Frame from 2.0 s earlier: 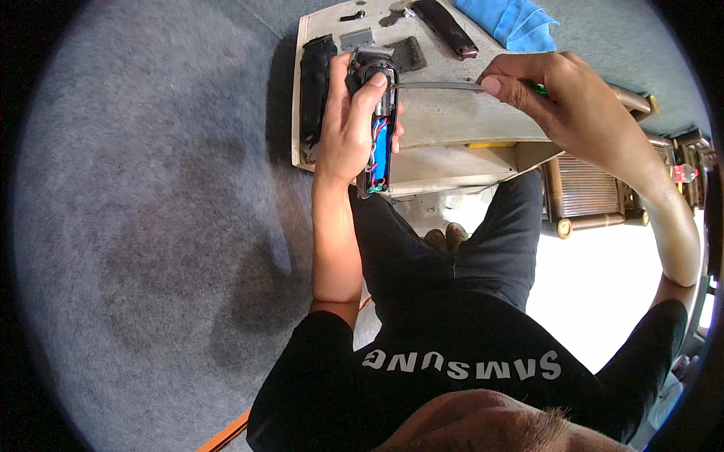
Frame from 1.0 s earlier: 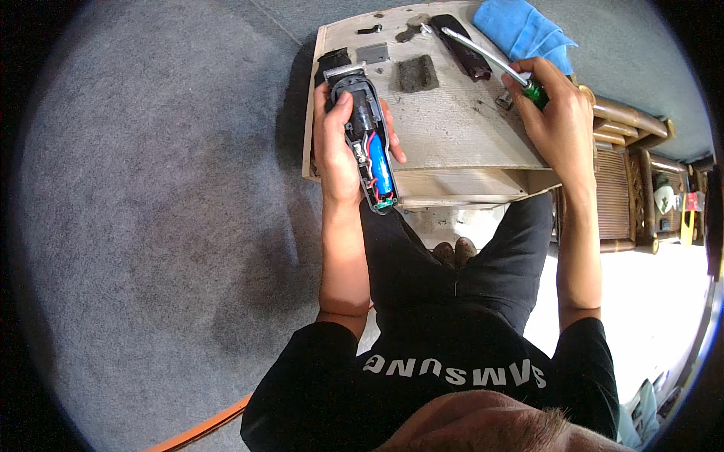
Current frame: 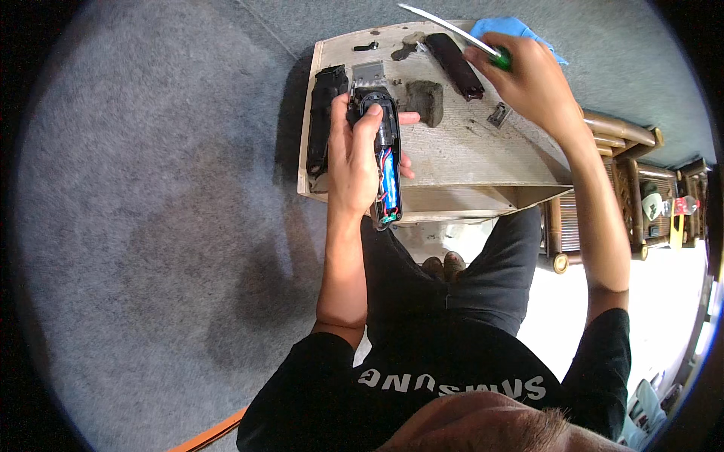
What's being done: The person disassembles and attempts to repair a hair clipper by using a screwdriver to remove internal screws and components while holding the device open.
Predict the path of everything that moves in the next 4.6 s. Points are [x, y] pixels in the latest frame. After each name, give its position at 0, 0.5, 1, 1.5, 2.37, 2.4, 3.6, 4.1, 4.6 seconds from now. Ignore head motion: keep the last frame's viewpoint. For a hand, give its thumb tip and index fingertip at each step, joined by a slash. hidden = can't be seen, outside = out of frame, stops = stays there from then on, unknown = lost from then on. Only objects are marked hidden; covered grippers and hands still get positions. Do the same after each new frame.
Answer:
green-handled screwdriver: [486, 50] [400, 45] [397, 53] [390, 38] [382, 83] [382, 83] [385, 86] [385, 87] [388, 72]
left hand: [372, 107]/[375, 100] [371, 109]/[374, 102] [369, 114]/[380, 104] [358, 110]/[364, 102] [357, 124]/[357, 100] [357, 124]/[357, 100] [353, 124]/[368, 103] [353, 124]/[369, 100] [364, 124]/[369, 100]
right hand: [468, 54]/[475, 47] [399, 58]/[407, 45] [404, 61]/[411, 50] [396, 47]/[408, 39] [363, 113]/[356, 109] [364, 114]/[357, 110] [370, 119]/[376, 106] [373, 120]/[375, 107] [373, 117]/[385, 90]

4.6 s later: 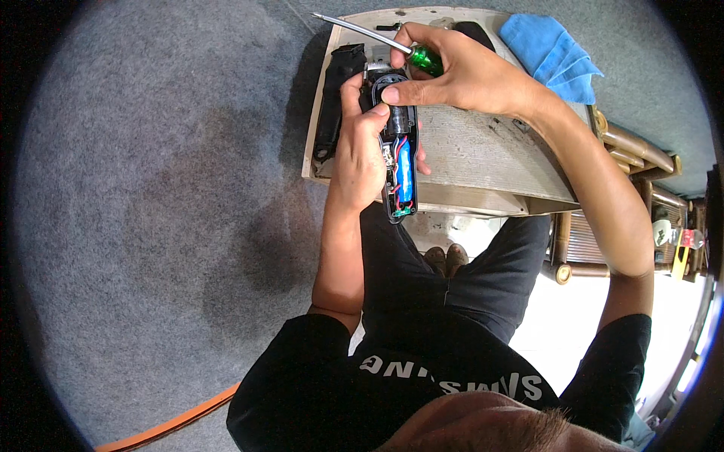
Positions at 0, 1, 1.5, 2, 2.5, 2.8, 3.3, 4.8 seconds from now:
green-handled screwdriver: [409, 52] [408, 53] [413, 84] [403, 111] [399, 115] [400, 112] [411, 65] [414, 57]
left hand: [378, 107]/[386, 80] [381, 106]/[384, 79] [387, 115]/[380, 77] [380, 109]/[378, 75] [376, 108]/[370, 74] [376, 108]/[368, 73] [385, 107]/[382, 73] [394, 102]/[383, 71]
right hand: [388, 100]/[404, 71] [393, 99]/[398, 67] [401, 100]/[392, 85] [403, 118]/[397, 92] [405, 111]/[396, 91] [404, 113]/[396, 90] [387, 102]/[404, 83] [390, 98]/[420, 90]

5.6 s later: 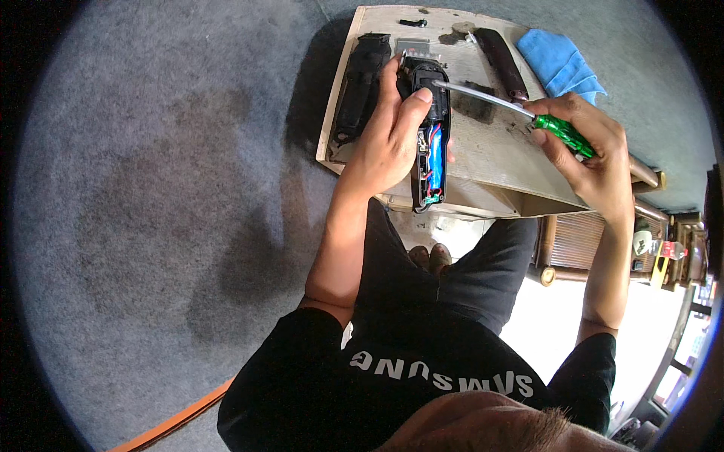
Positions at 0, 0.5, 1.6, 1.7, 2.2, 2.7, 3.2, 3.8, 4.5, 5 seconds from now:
green-handled screwdriver: [525, 113] [520, 116] [517, 116] [519, 116] [518, 114] [519, 109] [526, 109] [518, 90] [524, 82] [521, 64]
left hand: [428, 103]/[414, 59] [422, 92]/[414, 63] [414, 96]/[421, 66] [414, 96]/[421, 66] [414, 97]/[420, 66] [417, 97]/[413, 63] [424, 98]/[420, 66] [424, 101]/[422, 68] stops
right hand: [540, 133]/[533, 110] [537, 138]/[528, 113] [534, 139]/[525, 117] [535, 139]/[526, 116] [539, 137]/[529, 115] [544, 135]/[532, 112] [553, 125]/[539, 101] [566, 106]/[548, 74] [565, 117]/[562, 70] [568, 118]/[570, 72]

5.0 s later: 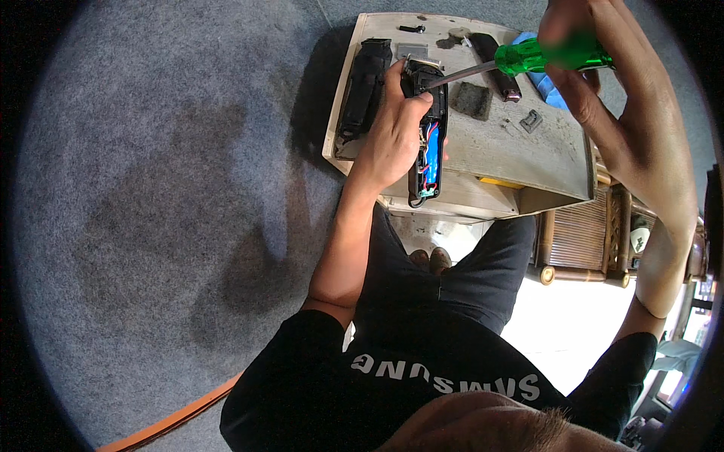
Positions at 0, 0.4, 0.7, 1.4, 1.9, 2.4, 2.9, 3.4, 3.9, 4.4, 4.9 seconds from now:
green-handled screwdriver: [511, 60] [514, 83] [516, 84] [513, 73] [513, 73] [513, 82] [512, 84] [517, 73] stops
right hand: [557, 108]/[556, 64] [561, 114]/[562, 71] [563, 115]/[565, 71] [563, 116]/[566, 70] [561, 117]/[567, 71] [561, 117]/[568, 72] [562, 116]/[569, 70] [562, 112]/[571, 67] [566, 113]/[576, 68] stops

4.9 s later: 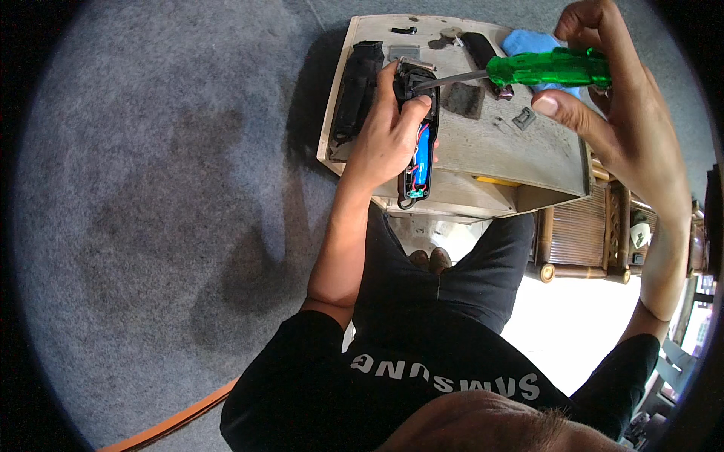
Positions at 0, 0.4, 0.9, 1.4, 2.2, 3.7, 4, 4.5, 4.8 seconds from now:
opened black hair clipper with blue battery: [420, 129] [420, 130] [418, 132] [420, 130] [420, 132] [407, 128] [404, 129] [394, 125] [396, 127]
green-handled screwdriver: [506, 70] [511, 72] [510, 79] [515, 82] [515, 80] [530, 98] [540, 82] stops
left hand: [426, 104]/[407, 72] [429, 104]/[410, 70] [428, 102]/[417, 71] [431, 102]/[419, 69] [431, 105]/[420, 71] [383, 82]/[414, 68] [377, 83]/[409, 65] [383, 78]/[399, 81] [382, 75]/[398, 79]
right hand: [554, 107]/[564, 62] [554, 106]/[565, 61] [557, 107]/[570, 65] [555, 115]/[566, 69] [553, 97]/[562, 67] [536, 116]/[540, 108] [529, 96]/[529, 102] [528, 97]/[527, 107] [529, 99]/[529, 111]

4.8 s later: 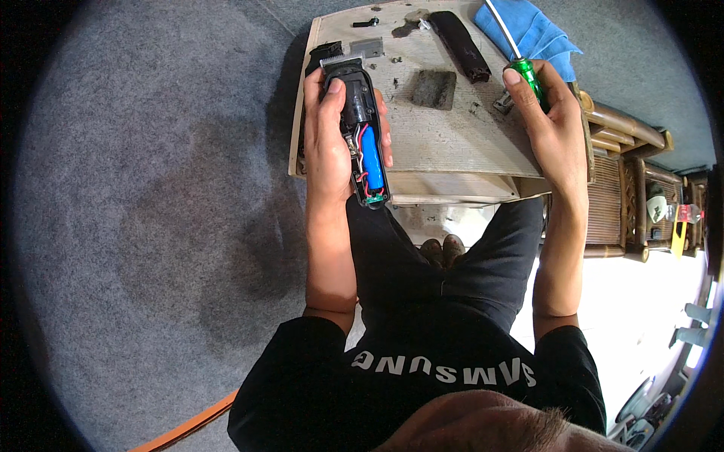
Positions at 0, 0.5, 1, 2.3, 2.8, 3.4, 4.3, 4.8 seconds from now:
opened black hair clipper with blue battery: [359, 130] [364, 129] [361, 126] [352, 127] [359, 125] [340, 135] [344, 128] [347, 127]
green-handled screwdriver: [518, 58] [548, 75] [408, 21] [390, 51] [402, 29] [388, 57] [445, 30] [471, 20]
left hand: [332, 79]/[354, 78] [337, 80]/[354, 74] [344, 94]/[343, 74] [344, 120]/[340, 69] [350, 115]/[346, 68] [328, 129]/[324, 75] [331, 121]/[323, 69] [332, 121]/[325, 71]
right hand: [506, 75]/[512, 88] [500, 75]/[508, 88] [419, 36]/[425, 31] [405, 58]/[404, 45] [417, 44]/[419, 32] [403, 74]/[407, 65] [431, 18]/[442, 14] [458, 33]/[474, 9]

